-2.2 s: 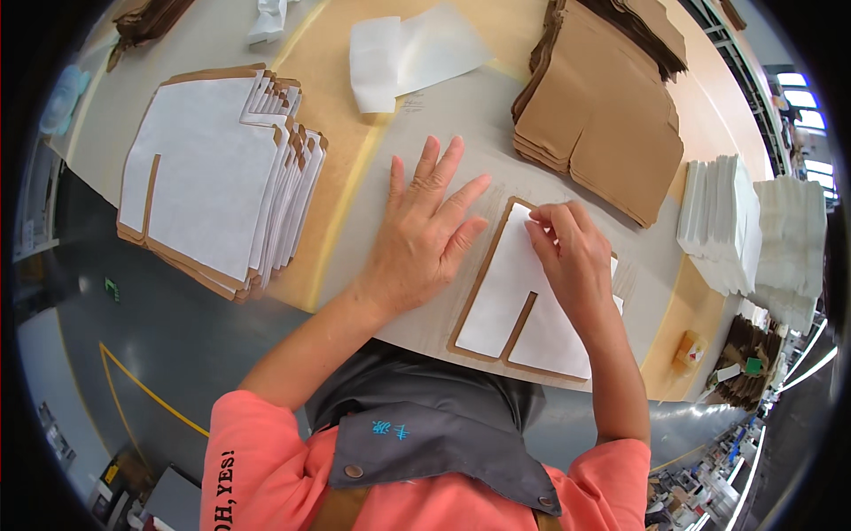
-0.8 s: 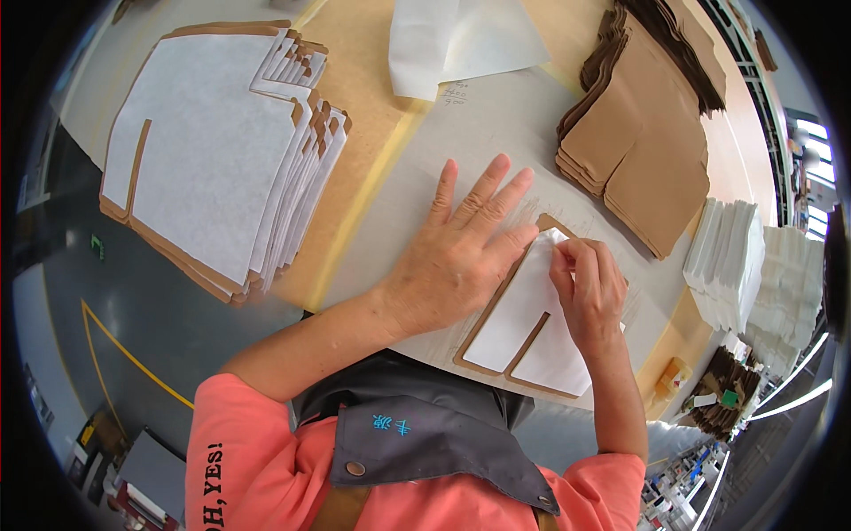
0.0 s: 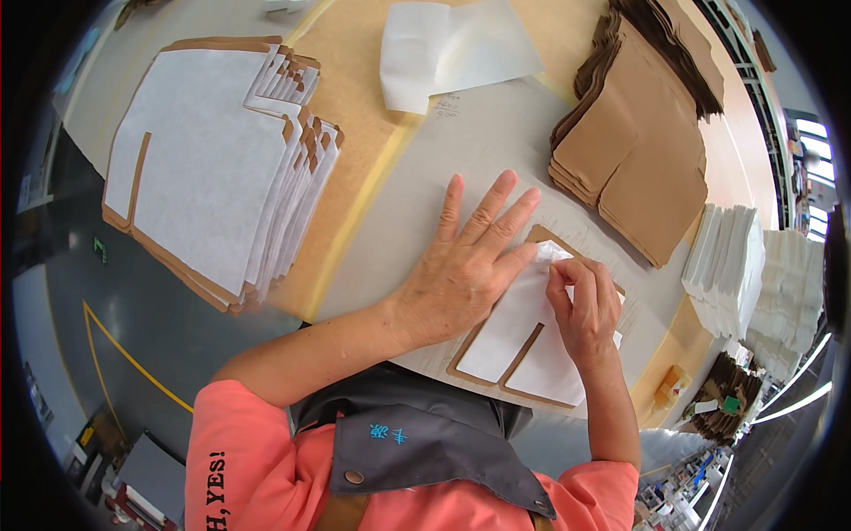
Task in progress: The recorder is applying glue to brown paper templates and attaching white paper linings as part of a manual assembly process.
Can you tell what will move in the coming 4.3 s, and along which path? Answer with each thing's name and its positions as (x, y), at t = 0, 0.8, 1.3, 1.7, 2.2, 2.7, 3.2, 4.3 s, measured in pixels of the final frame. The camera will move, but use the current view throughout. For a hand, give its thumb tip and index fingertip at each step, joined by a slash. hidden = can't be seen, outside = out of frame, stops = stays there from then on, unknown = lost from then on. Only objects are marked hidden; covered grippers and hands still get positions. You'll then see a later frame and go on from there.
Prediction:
left hand: (503, 264)/(524, 250) (498, 266)/(507, 263) (494, 267)/(510, 266) (491, 269)/(520, 266) (500, 264)/(535, 259) (492, 260)/(537, 257) (491, 259)/(524, 253) (527, 283)/(540, 267)
right hand: (557, 270)/(563, 267) (557, 272)/(565, 267) (557, 272)/(565, 268) (575, 260)/(586, 249) (583, 248)/(583, 238) (568, 252)/(560, 242) (555, 275)/(558, 253) (561, 283)/(561, 261)

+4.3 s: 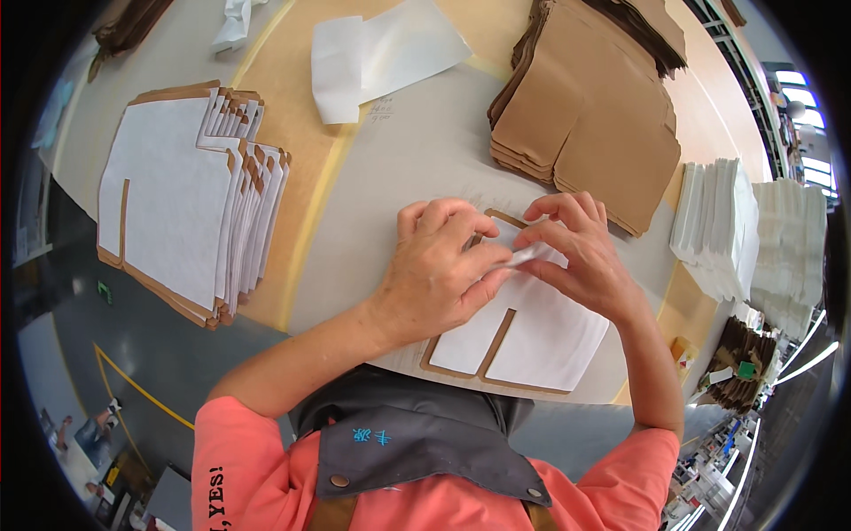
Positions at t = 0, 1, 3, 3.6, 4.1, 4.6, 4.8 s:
brown template with white lining: (519, 305) (519, 305) (519, 305) (521, 303) (585, 335) (95, 254) (168, 275)
white paper lining sheet: (527, 311) (527, 321) (650, 330) stops
left hand: (491, 270)/(501, 252) (511, 272)/(530, 257) (533, 297)/(572, 248) (481, 442)/(524, 413) (443, 357)/(451, 279) (99, 223)/(103, 186) (117, 220)/(96, 196)
right hand: (530, 265)/(526, 243) (562, 287)/(567, 272) (627, 284)/(631, 268) (580, 256)/(595, 248) (676, 345)/(683, 339) (186, 104)/(220, 87) (338, 23)/outside

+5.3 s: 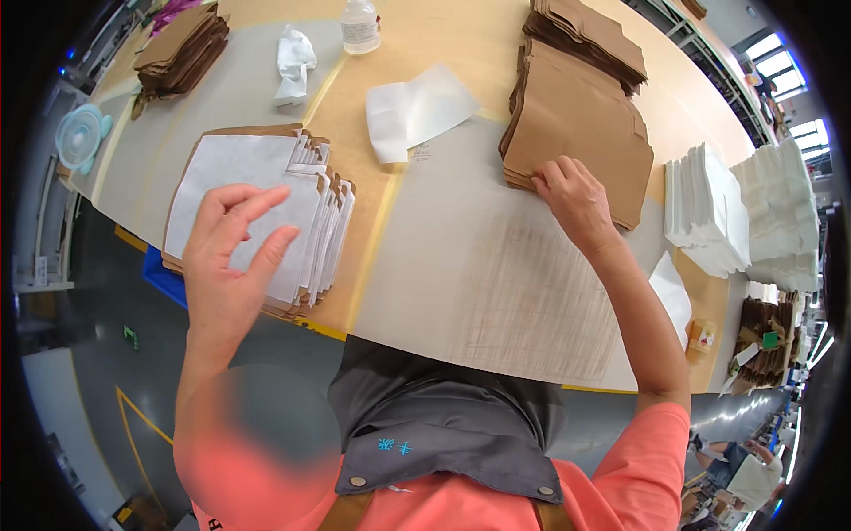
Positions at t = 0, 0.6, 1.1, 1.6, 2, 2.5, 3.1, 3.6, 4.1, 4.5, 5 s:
brown paper template: (581, 130) (603, 141) (616, 171) (525, 295) stops
amber glue squeeze bottle: (701, 337) (701, 337) (701, 337) (701, 337) (701, 337) (701, 337) (739, 358) (665, 328) (638, 298) (577, 275) (550, 285)
left hand: (278, 231)/(276, 189) (546, 92)/(525, 105) (626, 152)/(632, 125) (482, 272)/(483, 231) (478, 289)/(480, 255) (499, 395)/(526, 342) (543, 309)/(564, 258) (453, 305)/(468, 286) (473, 317)/(483, 289) (479, 325)/(486, 293) (480, 328)/(486, 293)
right hand: (540, 179)/(547, 178) (569, 166)/(576, 161) (680, 205)/(658, 183) (593, 315)/(596, 303) (593, 317)/(612, 292) (706, 329)/(730, 326) (751, 370)/(743, 350) (676, 346)/(667, 317) (639, 326)/(649, 271) (548, 337)/(612, 250) (516, 351)/(585, 271)

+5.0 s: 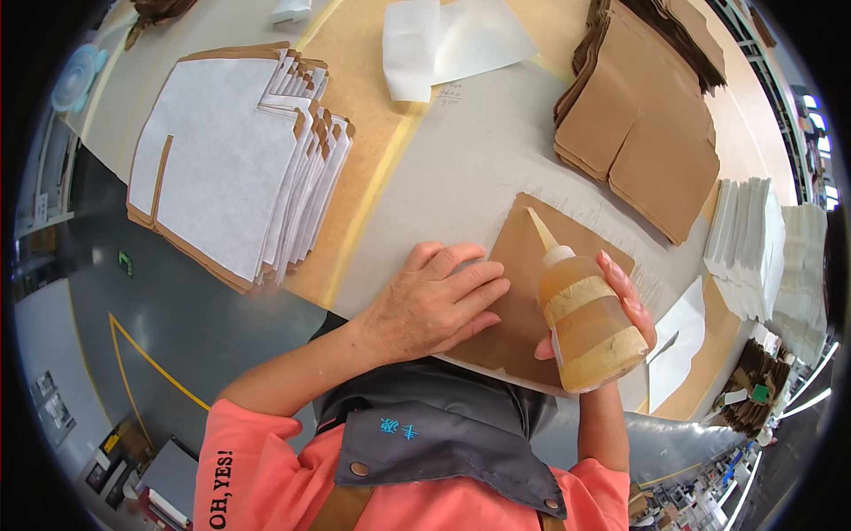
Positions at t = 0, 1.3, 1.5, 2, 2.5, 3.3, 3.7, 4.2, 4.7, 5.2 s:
amber glue squeeze bottle: (589, 319) (684, 356) (679, 370) (675, 394) (664, 421) (626, 454) (604, 450) (649, 420) (609, 390) (613, 416)
left hand: (486, 321)/(502, 284) (465, 315)/(485, 288) (459, 315)/(477, 289) (446, 304)/(462, 281) (443, 294)/(461, 274) (448, 287)/(462, 272) (453, 292)/(468, 276) (458, 296)/(471, 279) stops
right hand: (521, 365)/(628, 300) (643, 378)/(691, 339) (642, 391)/(688, 350) (632, 405)/(684, 374) (631, 432)/(671, 397) (599, 464)/(640, 426) (574, 464)/(621, 414) (652, 431)/(662, 364) (552, 419)/(643, 352) (585, 434)/(646, 370)

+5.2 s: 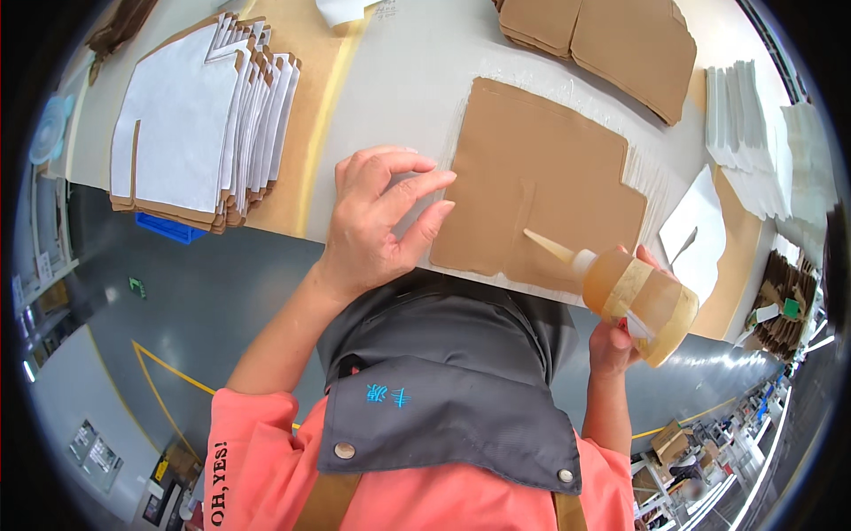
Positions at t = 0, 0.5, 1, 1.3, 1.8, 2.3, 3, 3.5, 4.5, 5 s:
white paper lining sheet: (695, 239) (695, 239) (695, 239) (695, 239) (695, 239) (695, 239) (695, 239) (695, 239) (674, 232) (683, 230)
amber glue squeeze bottle: (638, 301) (648, 350) (646, 240) (637, 270) (599, 288) (641, 141) (612, 211) (639, 270) (742, 287) (742, 287)
left hand: (436, 206)/(446, 179) (436, 200)/(446, 174) (440, 210)/(447, 182) (440, 206)/(448, 179) (438, 197)/(448, 172) (436, 208)/(443, 181) (437, 205)/(445, 178) (444, 211)/(455, 187) (427, 395)/(456, 365) (436, 365)/(451, 338)
right hand: (611, 343)/(668, 265) (628, 386)/(682, 315) (651, 270)/(662, 205) (638, 304)/(652, 232) (589, 329)/(614, 239) (659, 157)/(649, 115) (622, 238)/(621, 170) (667, 312)/(658, 234) (698, 204)/(707, 194) (720, 219)/(720, 216)

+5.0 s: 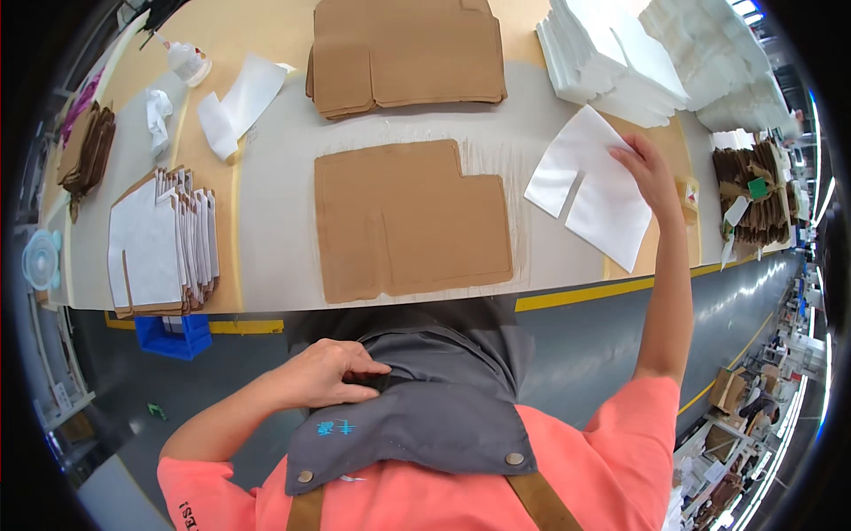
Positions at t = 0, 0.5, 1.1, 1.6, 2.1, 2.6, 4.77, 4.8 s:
white paper lining sheet: (593, 186) (638, 240) (438, 251) (415, 238) (414, 214) (415, 217) (405, 217) (405, 218)
left hand: (372, 390)/(383, 366) (621, 257)/(651, 173) (372, 241)/(399, 225) (354, 248)/(356, 235) (357, 221)/(360, 209) (358, 224)/(360, 215) (351, 273)/(332, 213) (351, 275)/(332, 213)
right hand: (612, 152)/(614, 149) (679, 239)/(691, 231) (524, 285)/(511, 252) (499, 250)/(498, 233) (495, 224)/(494, 218) (493, 227)/(492, 221) (499, 228)/(503, 215) (499, 229)/(504, 215)

